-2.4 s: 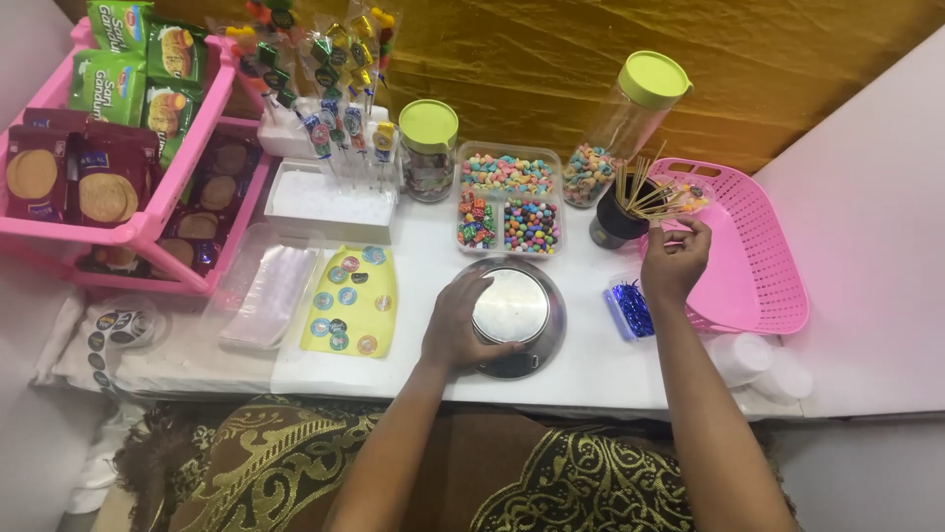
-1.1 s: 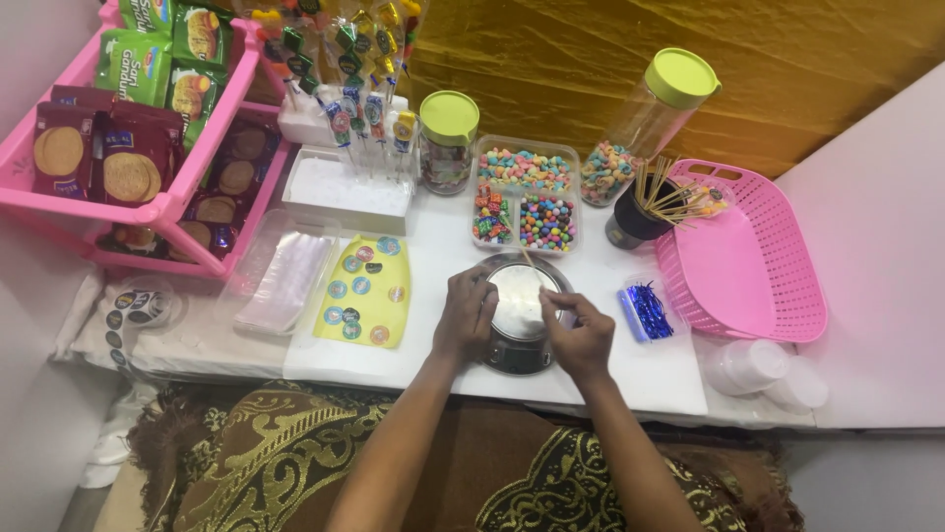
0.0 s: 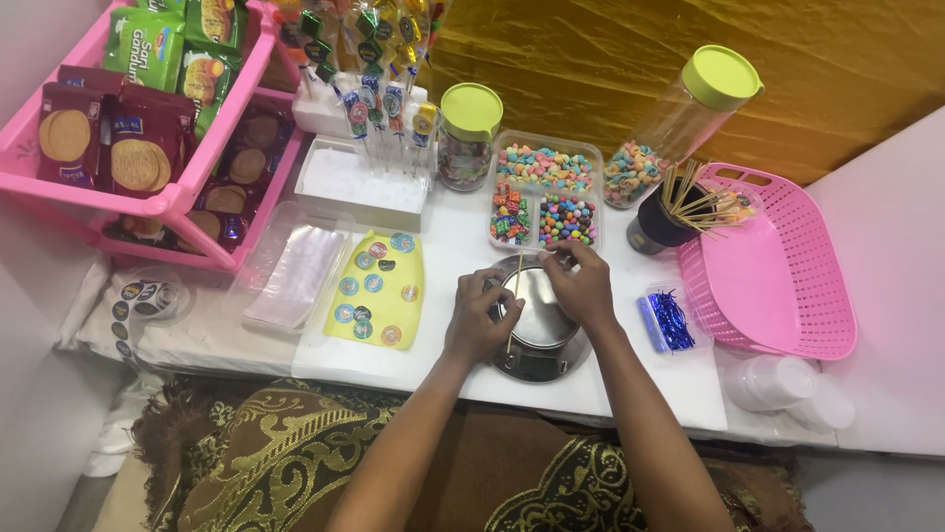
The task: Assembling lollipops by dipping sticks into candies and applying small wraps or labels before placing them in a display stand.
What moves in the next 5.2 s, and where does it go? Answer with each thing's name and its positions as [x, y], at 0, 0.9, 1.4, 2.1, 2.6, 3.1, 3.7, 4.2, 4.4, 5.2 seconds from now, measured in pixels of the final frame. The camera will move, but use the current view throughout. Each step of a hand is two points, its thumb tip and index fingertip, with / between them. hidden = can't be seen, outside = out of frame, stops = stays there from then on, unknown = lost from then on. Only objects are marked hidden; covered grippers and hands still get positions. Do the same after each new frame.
orange cube candy: hidden hidden hidden [557, 256] [538, 259] [534, 255] [530, 259] [558, 273] [568, 271] [561, 272]
left hand: [525, 300]/[507, 310] [523, 306]/[504, 313] [519, 309]/[513, 292] [516, 309]/[515, 294] [518, 313]/[517, 297] [519, 315]/[519, 299] [520, 317]/[519, 298] [524, 323]/[521, 311] stops
right hand: [543, 259]/[547, 252] [511, 190]/[509, 184] [549, 250]/[535, 262] [543, 254]/[537, 253] [534, 259]/[538, 248] [533, 256]/[541, 248] [530, 259]/[532, 251] [555, 270]/[558, 262] [571, 269]/[574, 265] [562, 270]/[566, 268]

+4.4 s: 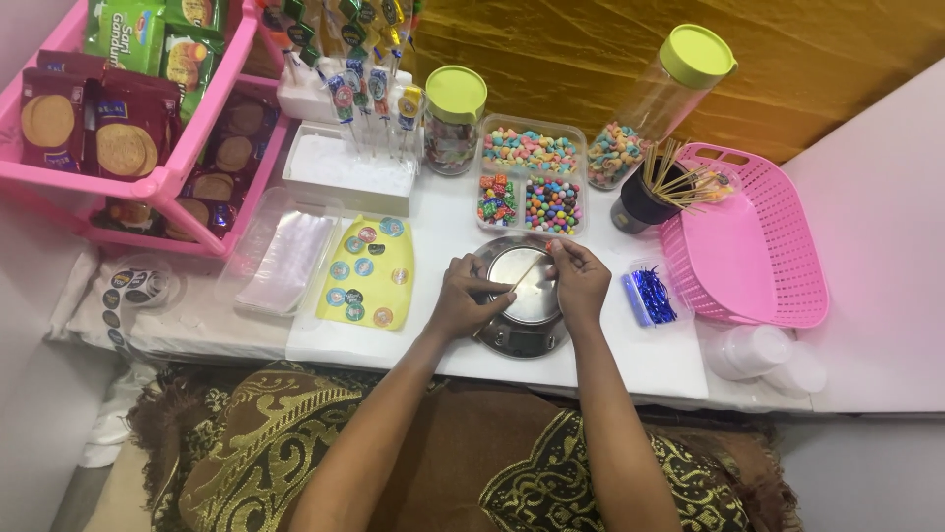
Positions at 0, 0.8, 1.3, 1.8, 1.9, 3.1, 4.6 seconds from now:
orange cube candy: [554, 247] [546, 248] [537, 254] [531, 256] [527, 259] [510, 267] [507, 277]
left hand: [514, 298]/[510, 287] [514, 299]/[510, 289] [515, 296]/[511, 287] [515, 295]/[510, 288] [516, 294]/[510, 287] [513, 278]/[505, 276] [511, 282]/[504, 281]
right hand: [556, 244]/[559, 241] [548, 246]/[552, 244] [537, 251]/[542, 250] [528, 254]/[534, 249] [525, 258]/[529, 254] [518, 268]/[519, 264] [534, 253]/[530, 253]

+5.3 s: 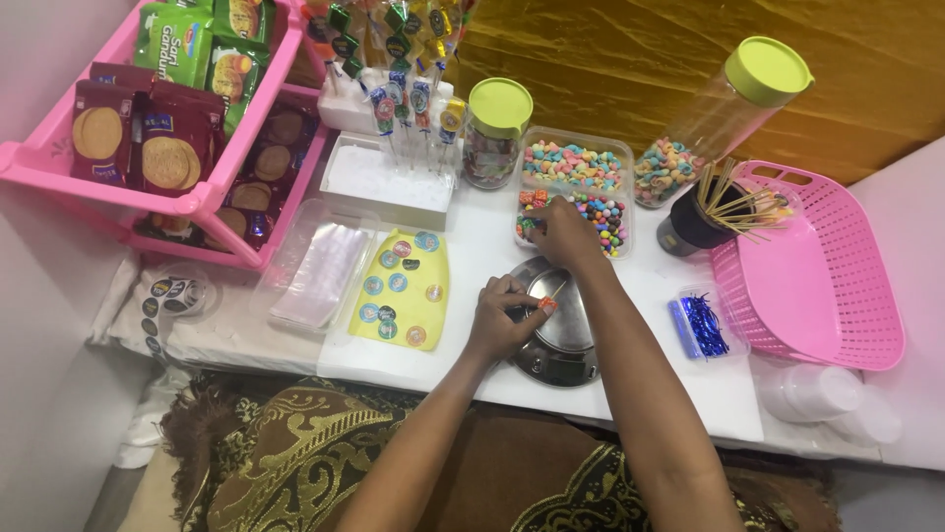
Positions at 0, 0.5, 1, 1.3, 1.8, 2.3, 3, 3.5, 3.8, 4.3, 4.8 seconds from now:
right hand: [535, 234]/[528, 220] [559, 207]/[551, 188] [556, 226]/[559, 223] [560, 216]/[561, 218] [534, 239]/[533, 233] [569, 223]/[571, 222] [559, 222]/[564, 223] [558, 225]/[566, 229] [558, 227]/[568, 218] [551, 216]/[550, 204] [542, 212]/[540, 209]

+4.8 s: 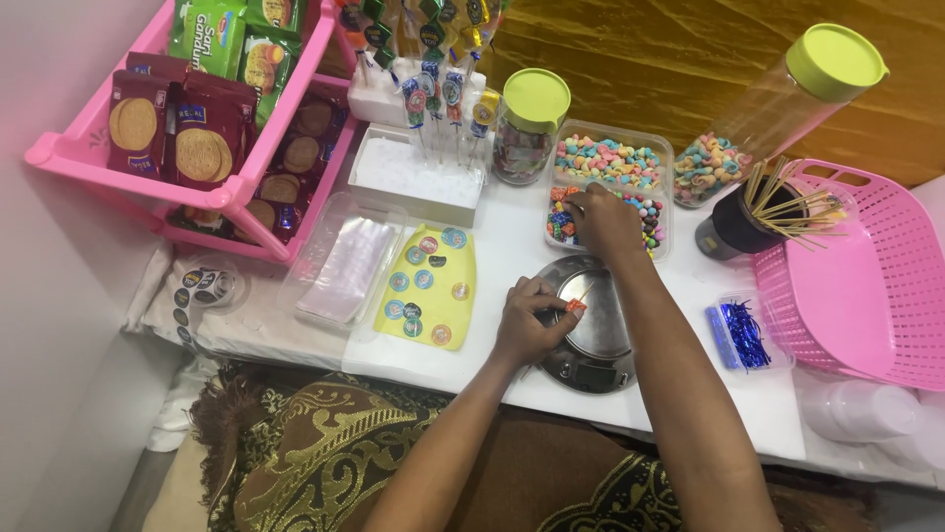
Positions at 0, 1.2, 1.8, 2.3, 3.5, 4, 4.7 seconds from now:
right hand: [572, 208]/[569, 205] [587, 214]/[587, 213] [597, 201]/[599, 207] [591, 215]/[589, 212] [593, 203]/[581, 188] [594, 275]/[600, 254] [606, 265]/[605, 255]

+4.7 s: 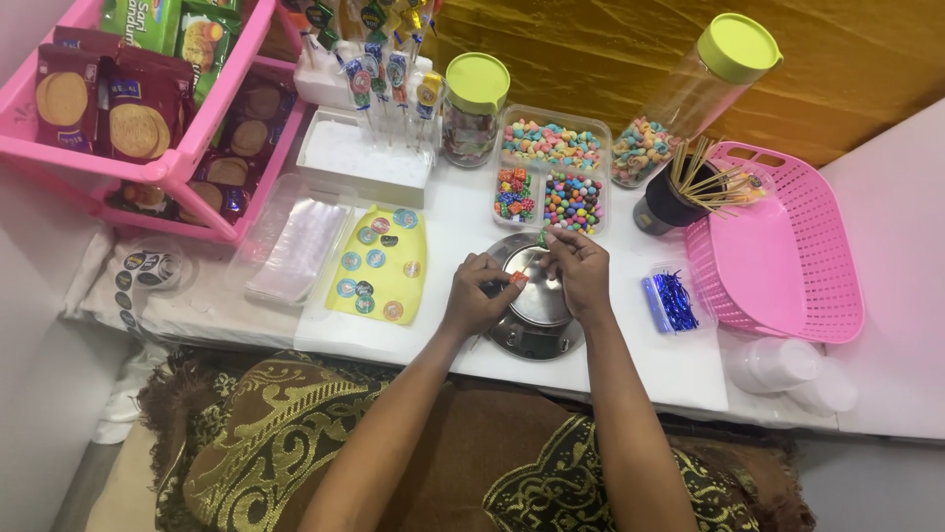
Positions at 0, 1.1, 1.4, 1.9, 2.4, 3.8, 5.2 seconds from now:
thin wooden skewer: [509, 287] [509, 299] [509, 296] [507, 295] [507, 296] [505, 301] [500, 303]
green cube candy: [551, 238] [535, 247] [536, 243] [534, 246] [535, 246] [531, 253] [517, 259]
right hand: [550, 239]/[550, 231] [540, 244]/[547, 240] [543, 242]/[544, 233] [541, 242]/[539, 235] [542, 242]/[541, 236] [536, 245]/[535, 239] [521, 256]/[521, 245]

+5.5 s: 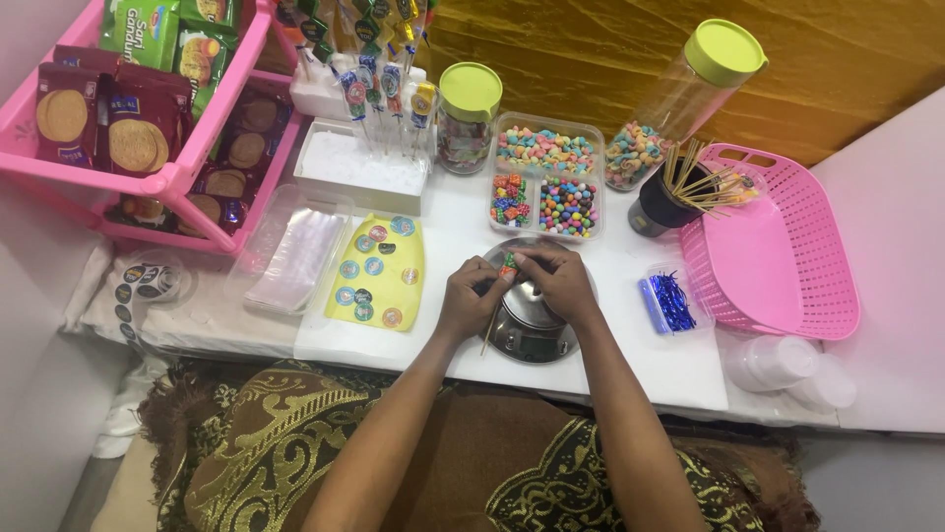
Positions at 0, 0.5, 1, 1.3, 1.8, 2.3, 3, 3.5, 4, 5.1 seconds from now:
thin wooden skewer: [496, 306] [494, 305] [503, 283] [501, 282] [498, 292] [492, 298] [487, 291] stops
orange cube candy: [506, 272] [503, 270] [520, 252] [518, 256] [512, 264] [505, 270] stops
green cube candy: [511, 260] [508, 258] [528, 240] [525, 244] [517, 253] [510, 258] stops
left hand: [515, 276]/[506, 290] [511, 272]/[505, 286] [512, 276]/[507, 282] [512, 275]/[508, 281] [512, 273]/[509, 281] [510, 273]/[507, 278] stops
right hand: [516, 257]/[513, 249] [504, 282]/[506, 245] [518, 268]/[531, 232] [517, 270]/[528, 233] [511, 279]/[517, 239] [516, 264]/[509, 247] [512, 270]/[507, 253] [514, 269]/[509, 259] [516, 265]/[510, 255] [521, 203]/[522, 201]

